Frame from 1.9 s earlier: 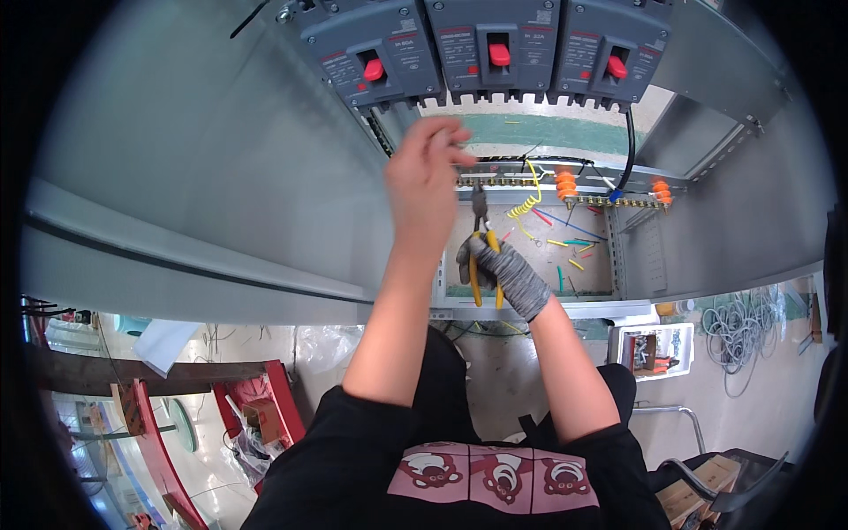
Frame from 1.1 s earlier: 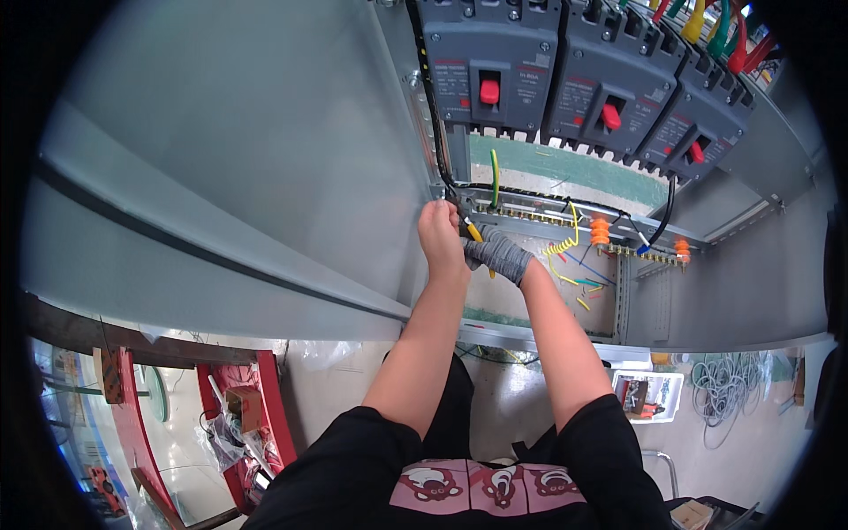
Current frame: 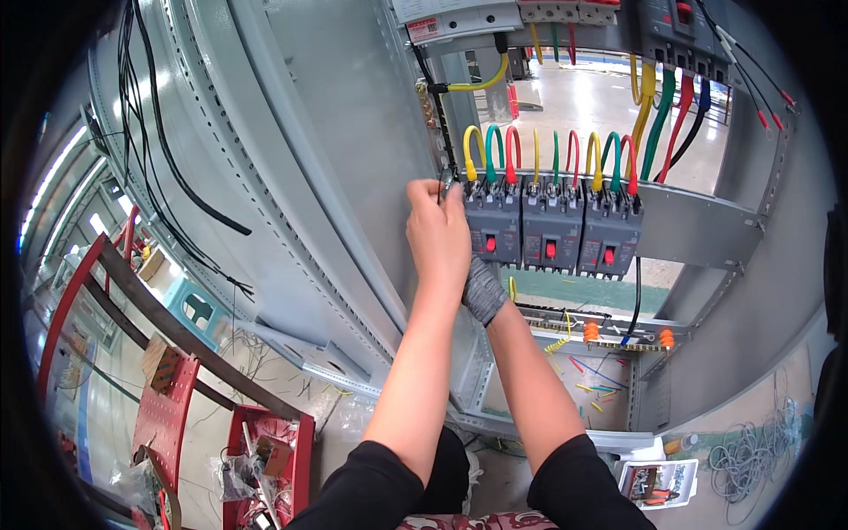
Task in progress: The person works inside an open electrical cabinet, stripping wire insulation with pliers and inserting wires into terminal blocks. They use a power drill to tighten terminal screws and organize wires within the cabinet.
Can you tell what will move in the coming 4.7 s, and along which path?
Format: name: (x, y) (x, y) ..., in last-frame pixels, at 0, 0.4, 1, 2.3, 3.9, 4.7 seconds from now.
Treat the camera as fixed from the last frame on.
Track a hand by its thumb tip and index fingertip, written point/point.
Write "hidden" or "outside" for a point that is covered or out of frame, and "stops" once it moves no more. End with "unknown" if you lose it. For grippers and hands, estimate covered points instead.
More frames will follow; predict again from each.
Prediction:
yellow-handled cutting pliers: (449, 183) (451, 198) (453, 225) hidden (406, 50) (405, 29)
left hand: (455, 189)/(440, 191) (439, 169)/(430, 182) (439, 146)/(425, 156) (457, 155)/(441, 164) outside outside
right hand: (459, 225)/(439, 230) (439, 211)/(416, 216) (439, 228)/(427, 229) (441, 207)/(427, 206) (373, 48)/(377, 65) (361, 31)/(359, 46)

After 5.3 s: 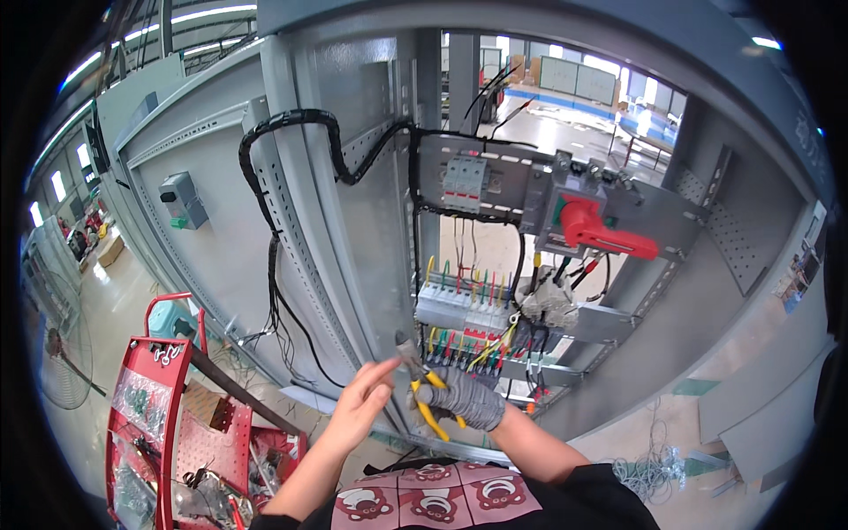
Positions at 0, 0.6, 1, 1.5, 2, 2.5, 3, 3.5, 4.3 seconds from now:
yellow-handled cutting pliers: (421, 382) (498, 350) (538, 361) (596, 385) (590, 263) (582, 261) (601, 294) (580, 342) (584, 251)
left hand: (389, 392)/(393, 371) (490, 336)/(480, 331) (505, 304)/(507, 282) (530, 306)/(524, 270) (558, 297)/(554, 273) (522, 300)/(523, 282) (519, 303)/(520, 293) (586, 344)/(586, 332) (493, 248)/(511, 245)
right hand: (418, 389)/(413, 396) (482, 373)/(497, 334) (517, 379)/(517, 364) (586, 387)/(581, 385) (602, 286)/(605, 271) (588, 281)/(586, 269) (592, 295)/(578, 304) (569, 369)/(580, 333) (597, 271)/(597, 255)

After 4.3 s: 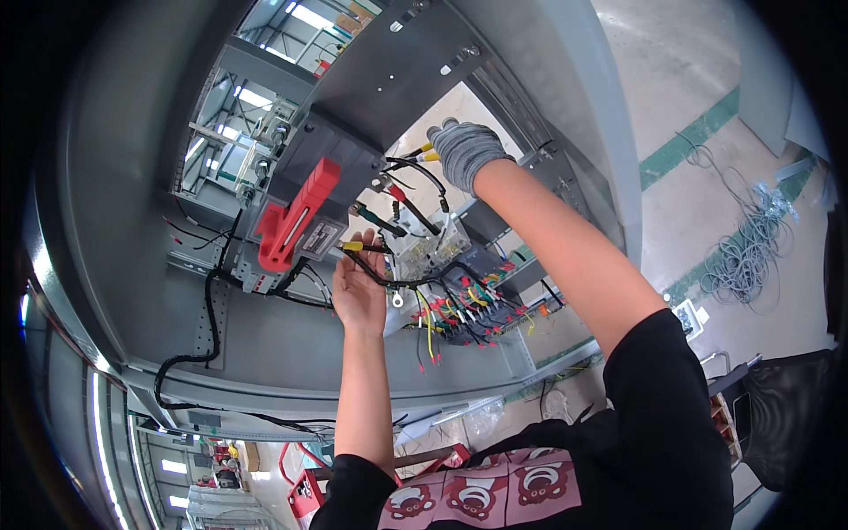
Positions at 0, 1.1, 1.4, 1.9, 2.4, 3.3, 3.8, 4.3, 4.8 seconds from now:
yellow-handled cutting pliers: (423, 154) (427, 159) (446, 152) (485, 316) (348, 433) (535, 527) (671, 505) (710, 457) (692, 471)
left hand: (341, 259)/(356, 235) (376, 180)/(399, 167) (384, 182)/(407, 174) (397, 350)/(379, 335) (431, 441)/(429, 435) (491, 470)/(509, 461) (521, 498)/(524, 496) (555, 488)/(554, 486) (561, 478)/(561, 472)
right hand: (455, 153)/(444, 137) (459, 143)/(449, 124) (474, 141)/(479, 129) (540, 280)/(547, 246) (438, 385)/(443, 367) (555, 473)/(569, 463) (658, 482)/(670, 488) (682, 445)/(708, 441) (695, 434)/(711, 431)

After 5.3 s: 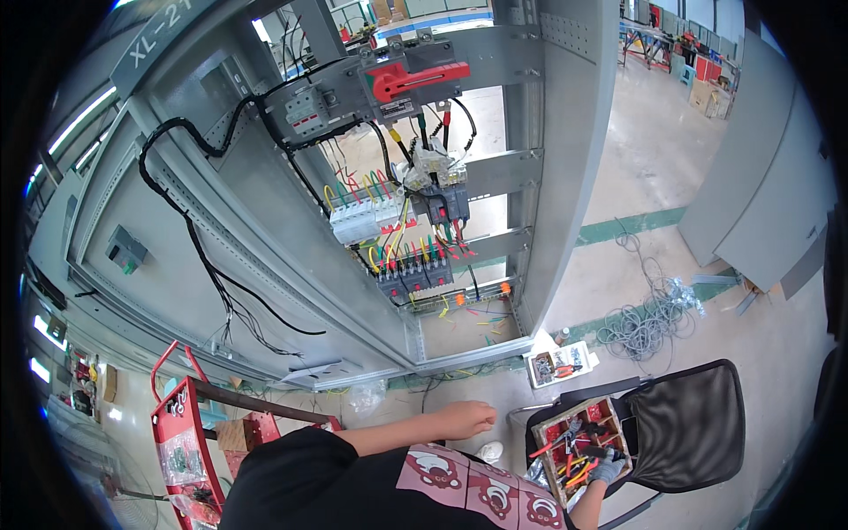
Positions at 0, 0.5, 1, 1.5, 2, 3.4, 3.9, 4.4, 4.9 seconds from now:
dark grey electric screwdriver: (592, 450) (606, 428) (555, 386) (506, 353) (467, 300) (421, 281) (425, 278) (439, 279) (425, 277)
left hand: (488, 426)/(489, 421) (526, 411)/(534, 402) (527, 408)/(524, 406) (480, 402)/(478, 374) (411, 299)/(414, 301) (348, 167)/(358, 173) (351, 179)/(358, 183) (355, 189)/(365, 195) (289, 74)/(284, 70)
right hand: (610, 447)/(620, 451) (636, 431)/(630, 427) (540, 393)/(541, 387) (501, 350)/(507, 340) (451, 306)/(465, 308) (420, 280)/(423, 283) (425, 284)/(427, 284) (439, 285)/(438, 285) (428, 283)/(425, 287)

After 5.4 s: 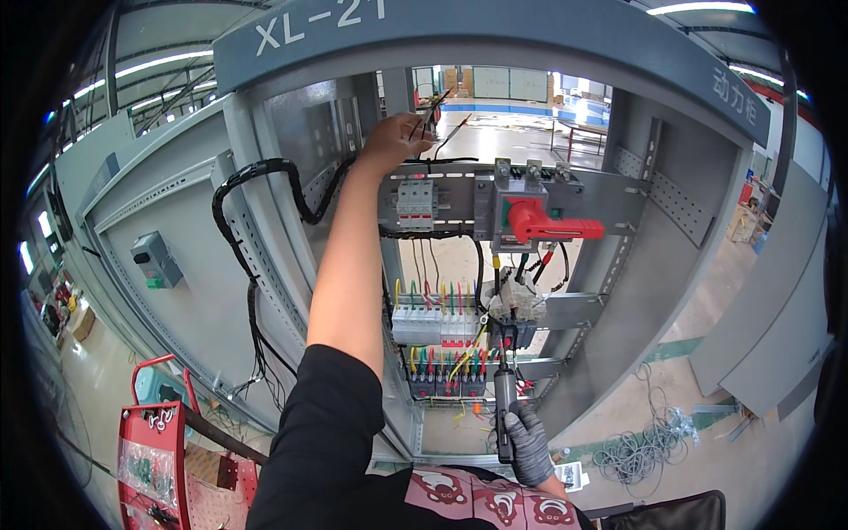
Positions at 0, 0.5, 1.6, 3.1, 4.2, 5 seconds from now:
dark grey electric screwdriver: (505, 407) (500, 404) (485, 402) (436, 269) (426, 268) (428, 261)
thin black wire with red ferrule: (450, 135) (450, 135) (428, 189) (442, 152) stops
left hand: (425, 139)/(419, 124) (427, 132)/(424, 129) (431, 217)/(431, 213) (438, 162)/(437, 163) stops
right hand: (509, 415)/(502, 414) (504, 410)/(496, 410) (485, 415)/(481, 406) (447, 254)/(425, 265) (426, 264)/(415, 256) (440, 252)/(416, 251)

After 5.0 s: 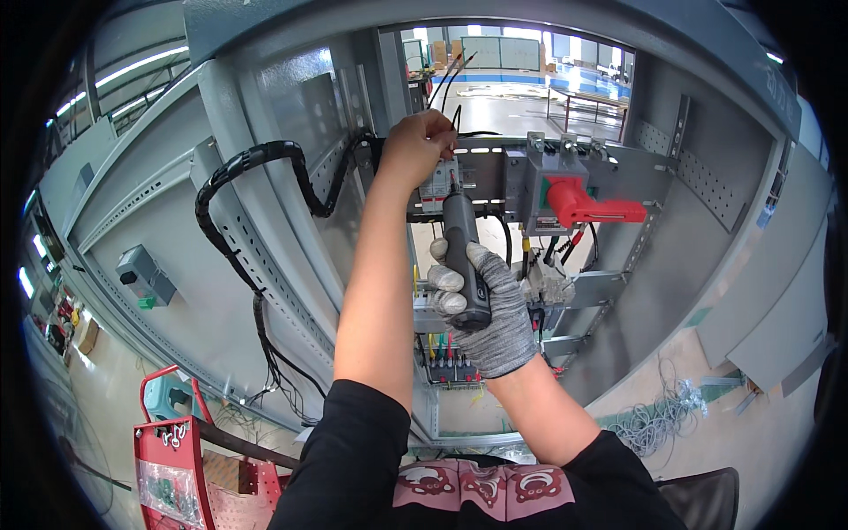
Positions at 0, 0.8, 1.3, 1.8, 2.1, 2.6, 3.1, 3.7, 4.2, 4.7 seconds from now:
dark grey electric screwdriver: (462, 254) (461, 252) (462, 253) (461, 252) (459, 250) (459, 247) (452, 248) (462, 241) (481, 305) (487, 317)
left hand: (452, 136)/(452, 137) (450, 146)/(446, 142) (448, 144)/(443, 142) (448, 146)/(443, 143) (448, 145)/(443, 142) (447, 145)/(443, 142) (447, 146)/(443, 143) (470, 119)/(474, 113) (440, 97)/(441, 90) (433, 90)/(439, 102)
right hand: (477, 243)/(447, 243) (478, 240)/(445, 242) (478, 234)/(449, 238) (477, 230)/(450, 236) (472, 226)/(444, 230) (470, 223)/(441, 228) (455, 217)/(430, 230) (469, 206)/(446, 215) (485, 285)/(464, 297) (488, 310)/(472, 305)

